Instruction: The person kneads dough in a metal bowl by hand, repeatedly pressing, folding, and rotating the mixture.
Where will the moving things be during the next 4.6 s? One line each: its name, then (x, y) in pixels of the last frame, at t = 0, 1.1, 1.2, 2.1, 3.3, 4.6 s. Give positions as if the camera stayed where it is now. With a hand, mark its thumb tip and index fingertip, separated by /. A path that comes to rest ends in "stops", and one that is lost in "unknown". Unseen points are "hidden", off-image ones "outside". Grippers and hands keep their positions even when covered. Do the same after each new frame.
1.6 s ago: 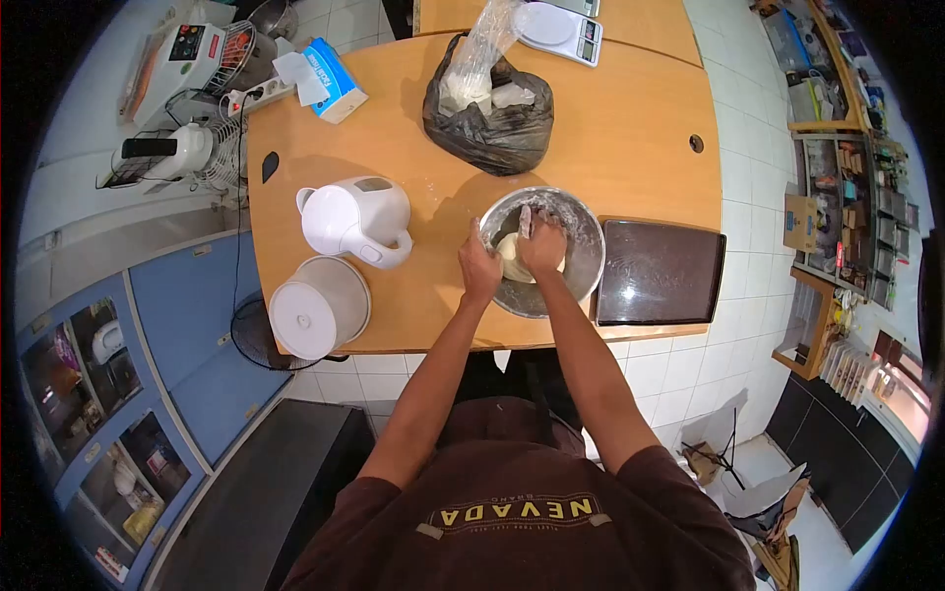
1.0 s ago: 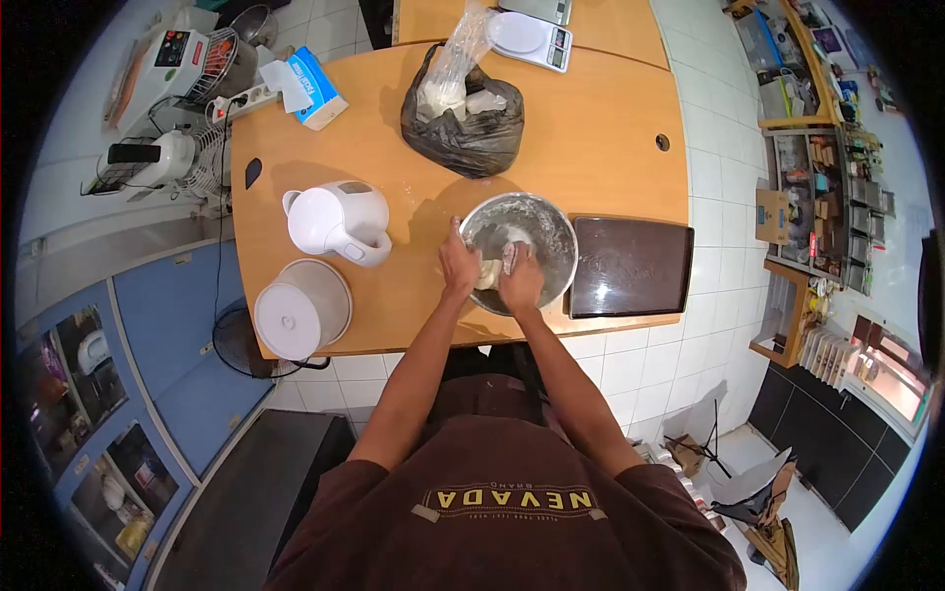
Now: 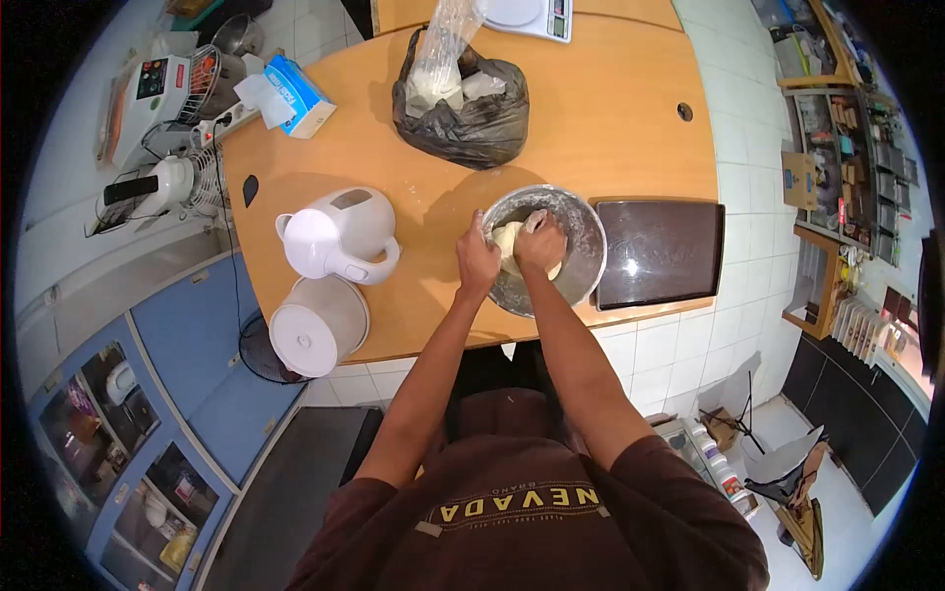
metal mixing bowl: (543, 251) (553, 260) (559, 258) (523, 258) (521, 246) (517, 267)
ball of pale dough: (521, 248) (522, 261) (527, 266) (535, 257) (513, 269) (508, 293)
left hand: (488, 243)/(477, 209) (501, 280)/(474, 247) (510, 281)/(484, 249) (485, 293)/(461, 270) (476, 282)/(448, 258) (475, 294)/(444, 266)
right hand: (538, 212)/(543, 216) (521, 279)/(520, 236) (530, 285)/(524, 243) (535, 273)/(534, 244) (492, 298)/(508, 239) (507, 284)/(508, 247)

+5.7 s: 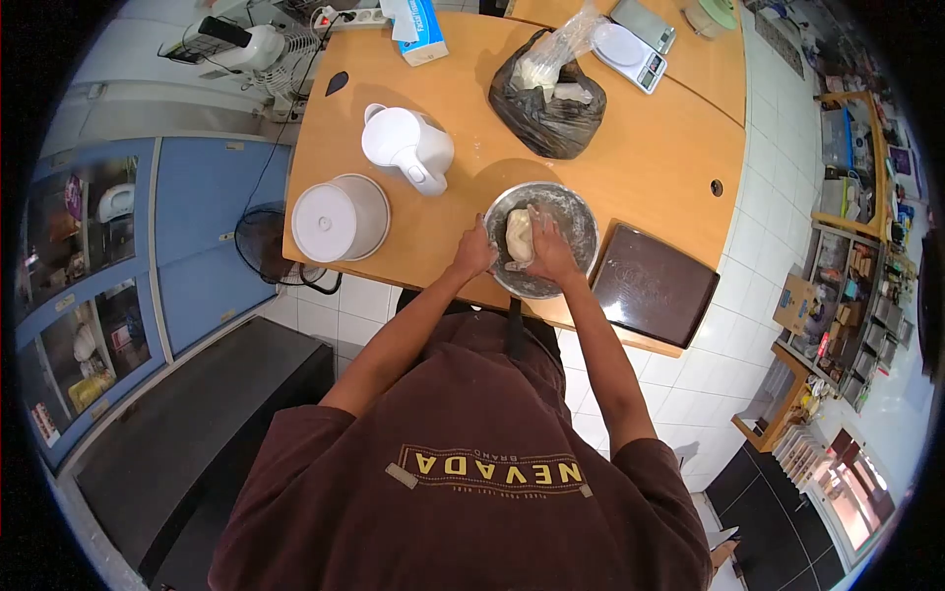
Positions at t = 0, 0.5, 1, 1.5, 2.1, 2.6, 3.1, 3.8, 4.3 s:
ball of pale dough: (520, 236) (519, 237) (514, 250) (534, 244) (537, 250) (528, 246) (528, 266) (538, 233) (529, 250)
right hand: (514, 263)/(530, 206) (515, 250)/(528, 217) (509, 261)/(526, 224) (519, 247)/(532, 227) (525, 236)/(534, 226) (528, 227)/(532, 215) (523, 251)/(531, 242) (521, 204)/(530, 201) (534, 230)/(544, 223)

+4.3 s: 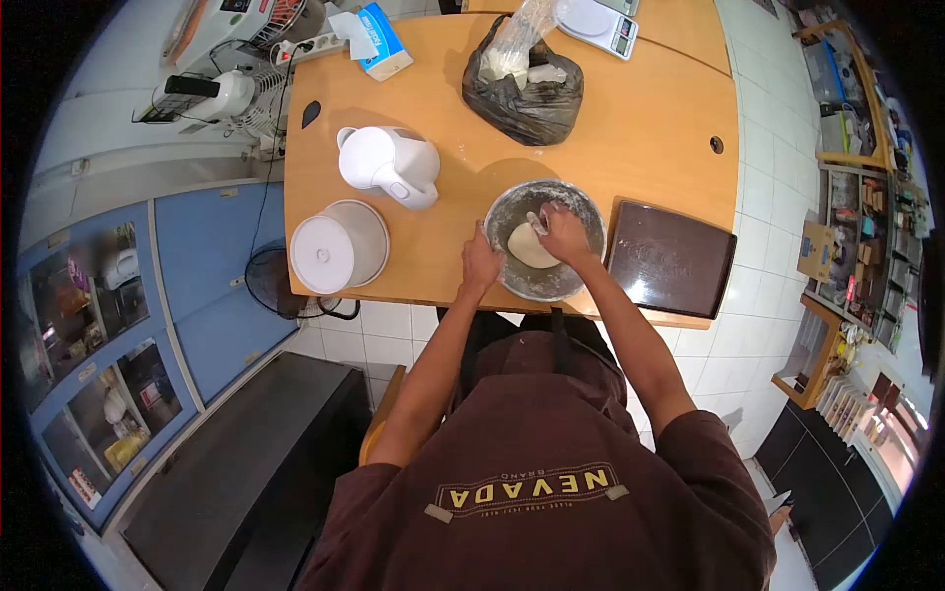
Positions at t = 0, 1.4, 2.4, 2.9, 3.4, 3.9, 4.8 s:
metal mixing bowl: (545, 241) (543, 226) (546, 226) (546, 235) (544, 246) (545, 248) (548, 269)
ball of pale dough: (533, 245) (528, 222) (534, 230) (535, 239) (535, 253) (536, 257) (533, 271)
left hand: (499, 252)/(480, 218) (503, 254)/(475, 228) (503, 255)/(475, 229) (502, 259)/(472, 228) (501, 264)/(471, 240) (498, 268)/(468, 237) (500, 270)/(478, 237)
right hand: (534, 224)/(544, 214) (530, 221)/(531, 203) (526, 200)/(535, 195) (542, 259)/(556, 218) (547, 269)/(557, 234) (541, 275)/(544, 243) (515, 283)/(523, 271)

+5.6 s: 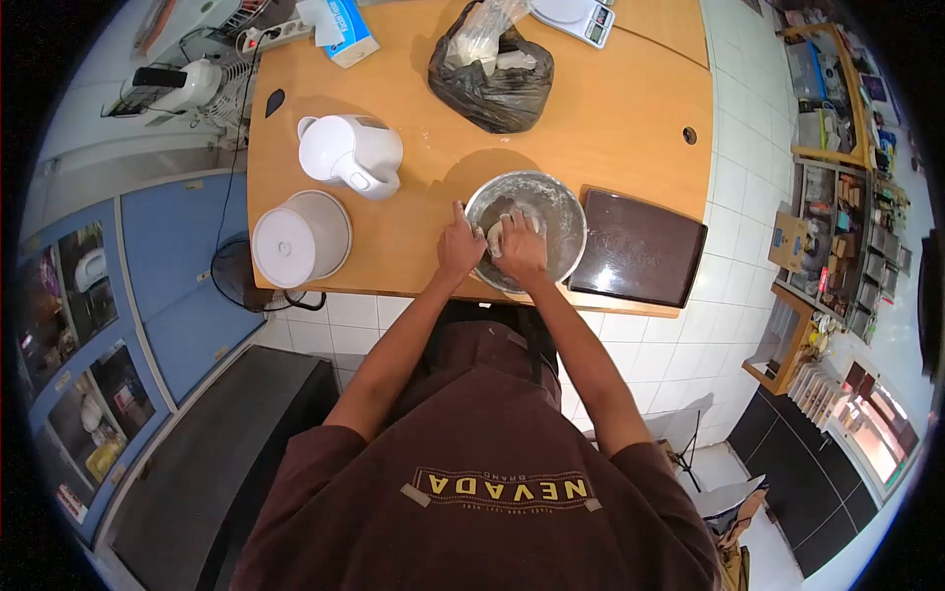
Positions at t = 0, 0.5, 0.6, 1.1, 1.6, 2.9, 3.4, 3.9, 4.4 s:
metal mixing bowl: (524, 232) (532, 231) (532, 231) (530, 227) (533, 240) (517, 217) (511, 218) stops
left hand: (476, 232)/(455, 204) (480, 211)/(476, 189) (480, 213)/(476, 190) (478, 212)/(472, 187) (483, 212)/(482, 187) (467, 204)/(453, 179) (515, 258)/(523, 208) (517, 249)/(508, 203) (534, 236)/(525, 207)
right hand: (499, 244)/(505, 217) (505, 209)/(514, 205) (507, 201)/(515, 203) (512, 222)/(520, 209) (495, 247)/(502, 225) (557, 224)/(572, 203) (558, 250)/(569, 241) (559, 243)/(566, 235) (555, 241)/(565, 233)

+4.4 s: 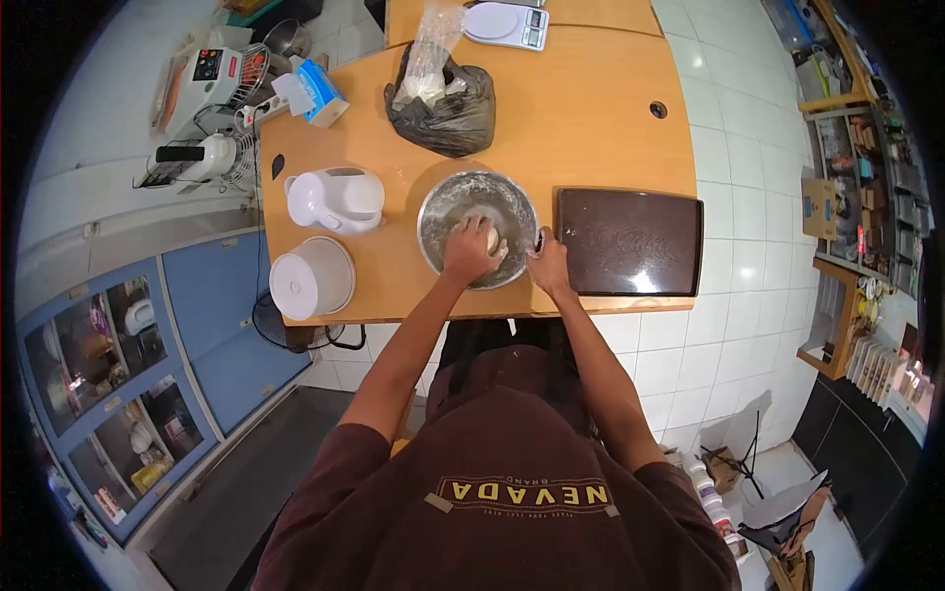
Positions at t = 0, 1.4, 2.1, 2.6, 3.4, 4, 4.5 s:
ball of pale dough: (481, 239) (486, 245) (483, 246) (485, 236) (490, 263) (482, 233) (483, 240)
left hand: (504, 245)/(490, 219) (493, 263)/(493, 219) (490, 263)/(484, 228) (519, 227)/(502, 211) (499, 267)/(495, 252) (520, 228)/(513, 217) (515, 225)/(508, 223)
right hand: (527, 246)/(537, 237) (531, 248)/(541, 228) (527, 262)/(547, 233) (526, 274)/(550, 251) (528, 267)/(549, 254) stops

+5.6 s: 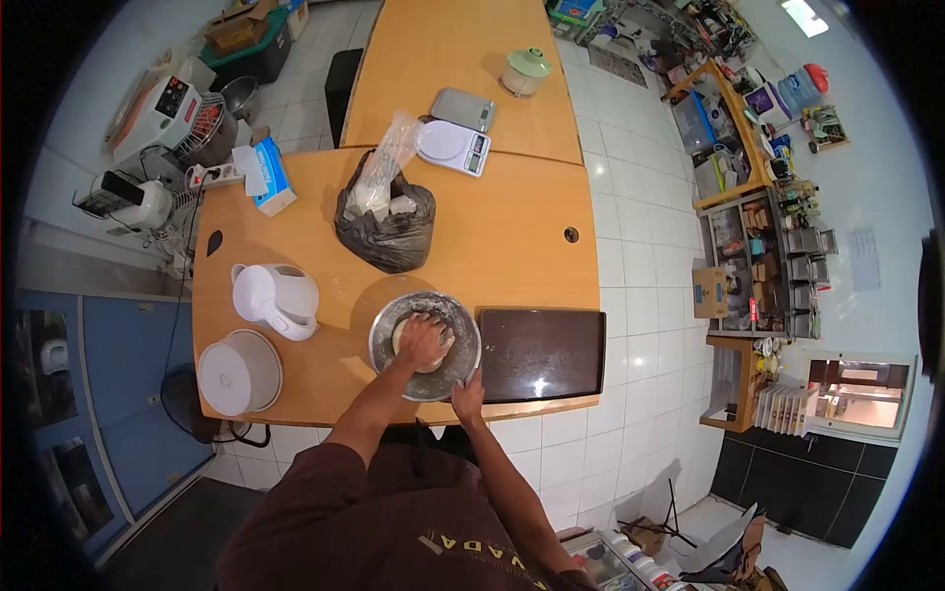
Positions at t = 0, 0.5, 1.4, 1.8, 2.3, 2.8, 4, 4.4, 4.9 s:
ball of pale dough: (418, 343) (430, 362) (408, 354) (421, 343) (424, 354) (428, 335) (425, 359) (436, 334) (420, 353)
left hand: (449, 338)/(441, 329) (437, 373)/(443, 342) (428, 353)/(421, 332) (432, 324)/(422, 314) (424, 367)/(430, 337) (425, 358)/(431, 319) (441, 362)/(446, 340) (450, 338)/(444, 314) (427, 364)/(431, 333)
right hand: (454, 382)/(477, 364) (472, 376)/(489, 358) (451, 372)/(466, 353) (456, 369)/(477, 347) (463, 364)/(483, 344) (463, 364)/(486, 343) (457, 369)/(481, 348) stops

